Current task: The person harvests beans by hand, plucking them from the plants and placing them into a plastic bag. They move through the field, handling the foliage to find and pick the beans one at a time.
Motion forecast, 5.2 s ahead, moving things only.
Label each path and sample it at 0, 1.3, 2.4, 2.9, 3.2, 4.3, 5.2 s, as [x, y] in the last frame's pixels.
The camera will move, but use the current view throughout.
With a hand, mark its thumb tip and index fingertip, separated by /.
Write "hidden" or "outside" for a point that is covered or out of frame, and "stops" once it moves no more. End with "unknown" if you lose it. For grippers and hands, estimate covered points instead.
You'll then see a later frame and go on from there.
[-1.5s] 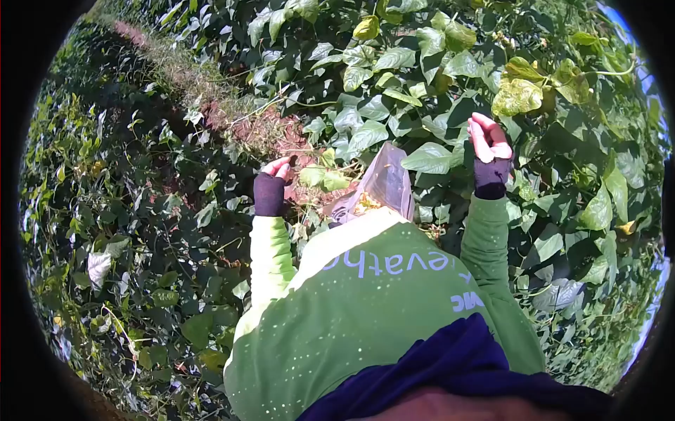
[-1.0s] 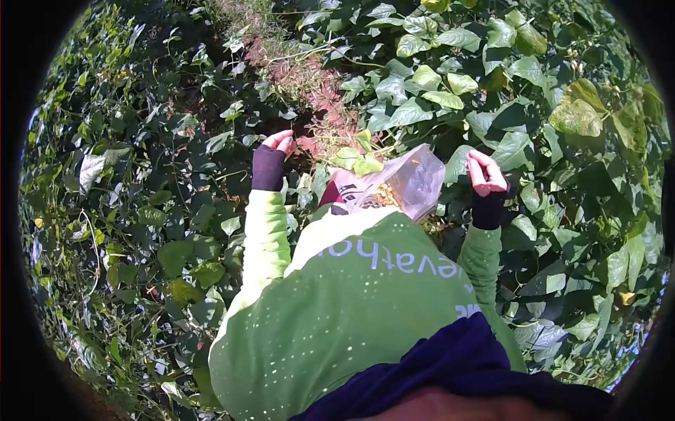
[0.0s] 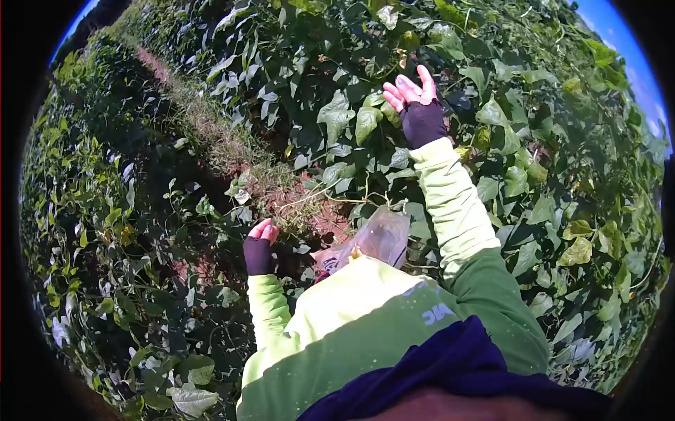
clear plastic bag of pickings: [373, 241] [373, 241] [373, 241] [373, 241] [286, 152] [230, 154] [249, 94]
left hand: [268, 226]/[269, 218] [365, 63]/[365, 60] [316, 70]/[319, 59] [296, 98]/[298, 98] [267, 151]/[268, 153] [204, 119]/[205, 121] [209, 31]/[215, 29]
right hand: [402, 81]/[420, 69] [354, 170]/[350, 167] [330, 66]/[328, 63] [335, 68]/[336, 58] [305, 77]/[301, 62] [247, 35]/[247, 21] [275, 54]/[271, 51]

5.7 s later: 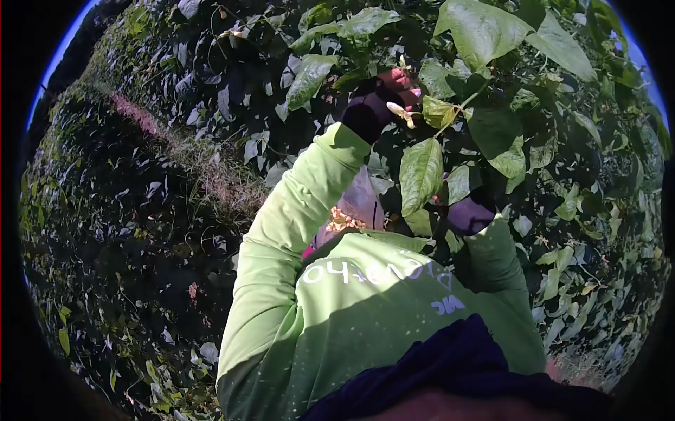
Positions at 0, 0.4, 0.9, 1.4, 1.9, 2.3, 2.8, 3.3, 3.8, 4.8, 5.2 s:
clear plastic bag of pickings: [353, 206] [353, 206] [353, 206] [327, 184] [291, 194] [281, 191] [281, 191] [283, 196] [283, 186] [191, 144] [191, 144]
left hand: [405, 80]/[411, 72] [408, 81]/[410, 75] [373, 74]/[380, 67] [315, 179]/[325, 173] [254, 184]/[258, 184] [218, 22]/[218, 5] [211, 17]/[214, 10] [258, 193]/[264, 194] [263, 203]/[267, 199] [174, 12]/[181, 7] [149, 51]/[147, 47]
right hand: [431, 186]/[426, 179] [440, 187]/[431, 180] [388, 190]/[381, 178] [293, 163]/[286, 154] [235, 5]/outside [214, 11]/[211, 2] [292, 127]/[289, 118] [311, 128]/[310, 122] [257, 131]/[250, 127] [157, 112]/[148, 107] [155, 111]/[151, 107]

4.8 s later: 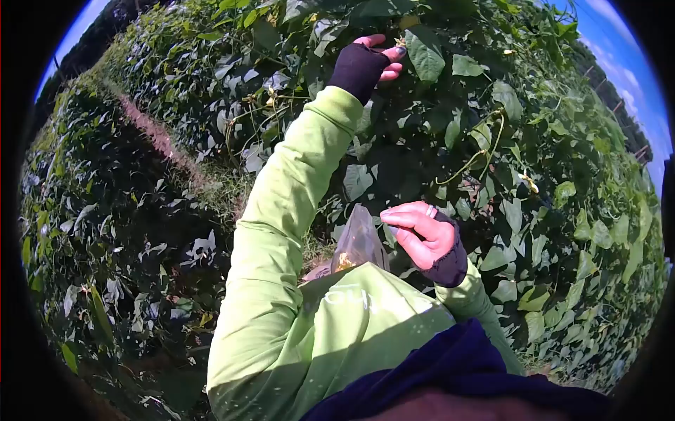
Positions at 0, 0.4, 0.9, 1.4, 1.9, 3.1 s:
clear plastic bag of pickings: [358, 244] [358, 244] [296, 233] [262, 249] [260, 241] [276, 229]
left hand: [400, 50]/[386, 40] [346, 91]/[347, 82] [298, 251]/[295, 252] [251, 203]/[254, 193] [236, 120]/[228, 104] [272, 240]/[280, 238]
right hand: [400, 230]/[388, 220] [369, 217]/[358, 205] [293, 158]/[280, 149] [255, 95]/[247, 85] [269, 107]/[265, 101] [265, 192]/[258, 189]

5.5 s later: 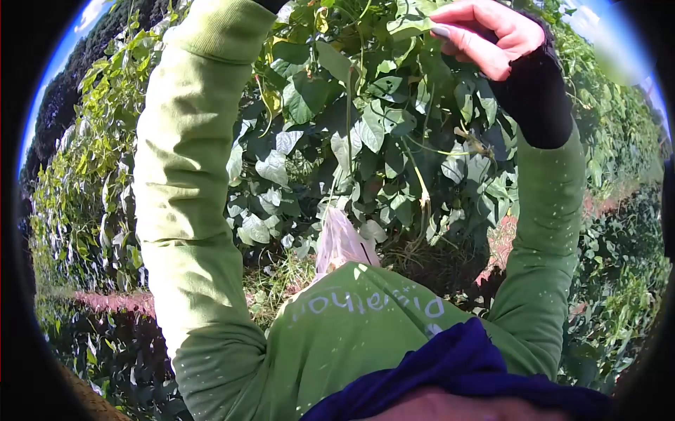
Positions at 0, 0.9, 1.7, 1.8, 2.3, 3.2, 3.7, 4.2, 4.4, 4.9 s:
clear plastic bag of pickings: [342, 242] [312, 243] [336, 233] [338, 232] [333, 230] [341, 239] [326, 248] [291, 258] [280, 262] [250, 262]
left hand: outside [313, 255]/[317, 251] [304, 5]/[299, 3] [301, 4]/[297, 4] [274, 33]/[274, 33] [283, 97]/[292, 91] [318, 245]/[320, 246] [289, 274]/[291, 272] [277, 275]/[281, 274] [259, 274]/[256, 270]
right hand: [456, 36]/[441, 22] [318, 269]/[323, 263] [352, 248]/[354, 241] [352, 247]/[354, 240] [350, 247]/[348, 243] [355, 255]/[355, 254] [415, 32]/[375, 17] outside outside [248, 279]/[251, 277]

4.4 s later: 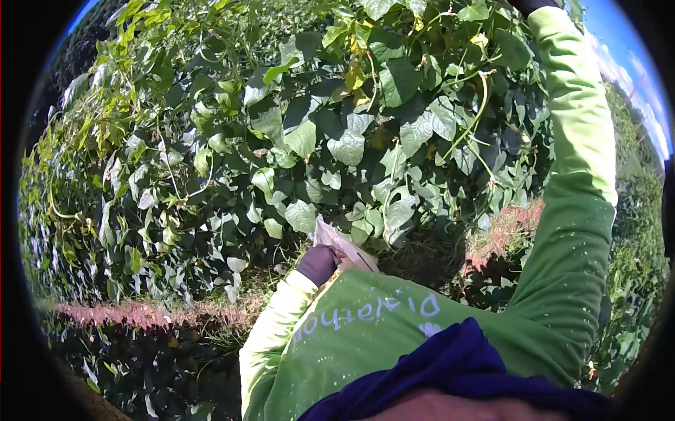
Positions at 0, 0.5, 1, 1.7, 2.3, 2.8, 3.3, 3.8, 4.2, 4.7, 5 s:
clear plastic bag of pickings: [342, 248] [312, 250] [289, 261] [308, 255] [308, 255] [308, 255] [308, 255] [308, 255] [308, 255] [308, 255] [176, 293]
pale yellow bean blossom: hidden hidden hidden hidden hidden hidden hidden [185, 211] [183, 234] [178, 273] hidden
left hand: [341, 261]/[343, 260] [320, 262]/[313, 259] [298, 273]/[297, 266] [262, 271]/[263, 268] [260, 255]/[260, 252] [243, 275]/[245, 273] [196, 273]/[195, 266] [167, 311]/[167, 305] [162, 259]/[159, 251] [158, 261]/[157, 259] [152, 267]/[151, 266]
right hand: outside [320, 267]/[320, 265] [295, 273]/[294, 277] [320, 208]/[320, 206] [363, 58]/[363, 46] [382, 51]/[385, 47] [193, 227]/[189, 214] [177, 206]/[187, 204] [174, 222]/[176, 222] [169, 262]/[171, 262] [182, 294]/[181, 291]

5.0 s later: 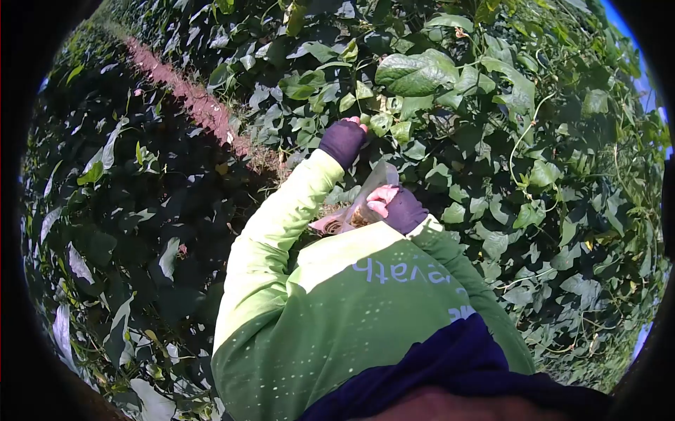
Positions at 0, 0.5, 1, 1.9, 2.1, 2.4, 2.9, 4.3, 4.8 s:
clear plastic bag of pickings: [367, 197] [339, 187] [324, 180] [311, 116] [311, 116] [275, 110] [275, 94] [190, 57] [190, 57]
left hand: [359, 140]/[359, 137] [335, 209]/[337, 206] [316, 180]/[308, 178] [401, 47]/[401, 46] [339, 59]/[341, 59] [263, 118]/[264, 120] [270, 111]/[269, 109] [176, 65]/[179, 57] [142, 61]/[143, 56]
right hand: [373, 204]/[372, 200] [518, 42]/[509, 24] [452, 56]/[453, 52] [439, 56]/[439, 52] [441, 37]/[437, 24] [339, 24]/[332, 11] [322, 27]/[313, 19] [207, 42]/[204, 41] [169, 44]/[168, 45]

